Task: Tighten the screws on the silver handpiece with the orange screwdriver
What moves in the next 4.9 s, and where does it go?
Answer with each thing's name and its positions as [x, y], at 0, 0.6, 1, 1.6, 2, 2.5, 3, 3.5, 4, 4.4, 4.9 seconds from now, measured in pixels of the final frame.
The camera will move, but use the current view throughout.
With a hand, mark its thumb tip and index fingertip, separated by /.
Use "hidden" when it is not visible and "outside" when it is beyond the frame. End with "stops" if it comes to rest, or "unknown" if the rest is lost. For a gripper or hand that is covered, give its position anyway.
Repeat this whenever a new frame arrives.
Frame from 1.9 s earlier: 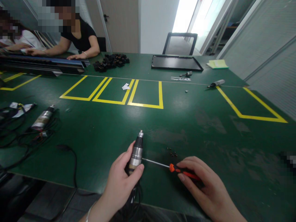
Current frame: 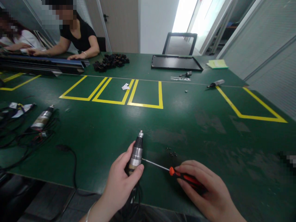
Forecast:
right hand: [181, 176]/[175, 172] [180, 172]/[171, 167] [180, 173]/[172, 169] [181, 173]/[175, 166] [180, 171]/[175, 162] [179, 173]/[172, 166] [182, 173]/[171, 163] [180, 175]/[171, 168] [180, 171]/[175, 169] [179, 174]/[174, 170] [181, 173]/[174, 171]

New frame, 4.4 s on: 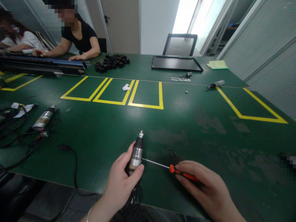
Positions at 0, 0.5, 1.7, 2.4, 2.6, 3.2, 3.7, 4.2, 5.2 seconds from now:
right hand: [179, 174]/[174, 170] [181, 174]/[174, 171] [180, 173]/[174, 167] [180, 174]/[175, 167] [179, 172]/[175, 167] [184, 171]/[178, 164] [183, 172]/[175, 166] [181, 172]/[175, 169] [183, 172]/[175, 160]

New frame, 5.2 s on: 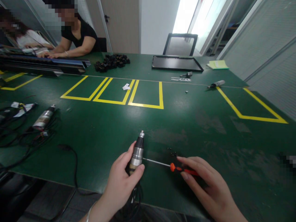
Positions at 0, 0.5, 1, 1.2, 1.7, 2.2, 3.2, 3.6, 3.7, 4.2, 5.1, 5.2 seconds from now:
right hand: [183, 171]/[176, 160] [178, 172]/[172, 166] [182, 173]/[173, 164] [180, 173]/[173, 163] [179, 173]/[173, 169] [180, 171]/[171, 167] [184, 171]/[175, 166] [180, 173]/[175, 161] [179, 173]/[175, 164] [177, 173]/[173, 164] [178, 173]/[173, 168] [178, 173]/[172, 167]

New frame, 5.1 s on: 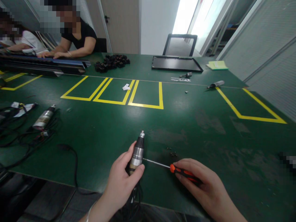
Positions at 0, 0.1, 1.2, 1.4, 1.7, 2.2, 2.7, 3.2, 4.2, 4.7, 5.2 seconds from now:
right hand: [178, 172]/[172, 167] [178, 173]/[172, 167] [181, 173]/[178, 169] [180, 172]/[175, 166] [178, 172]/[174, 165] [183, 170]/[176, 166] [181, 173]/[177, 165] [183, 173]/[173, 167] [178, 174]/[175, 167] [183, 172]/[179, 158] [181, 171]/[176, 167]

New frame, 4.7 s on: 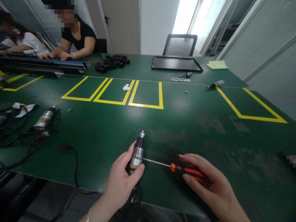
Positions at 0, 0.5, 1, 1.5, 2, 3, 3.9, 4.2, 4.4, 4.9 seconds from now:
right hand: [183, 172]/[179, 158] [181, 171]/[176, 167] [184, 172]/[176, 164] [182, 175]/[176, 164] [183, 172]/[179, 155] [183, 172]/[180, 166] [181, 172]/[176, 166] [179, 175]/[174, 167] [179, 176]/[175, 169] [181, 173]/[177, 164]

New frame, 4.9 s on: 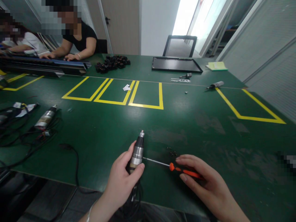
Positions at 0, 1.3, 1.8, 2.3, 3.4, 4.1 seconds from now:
right hand: [181, 172]/[176, 163] [177, 174]/[172, 166] [184, 171]/[173, 162] [180, 172]/[173, 164] [177, 175]/[169, 162] [184, 171]/[176, 161]

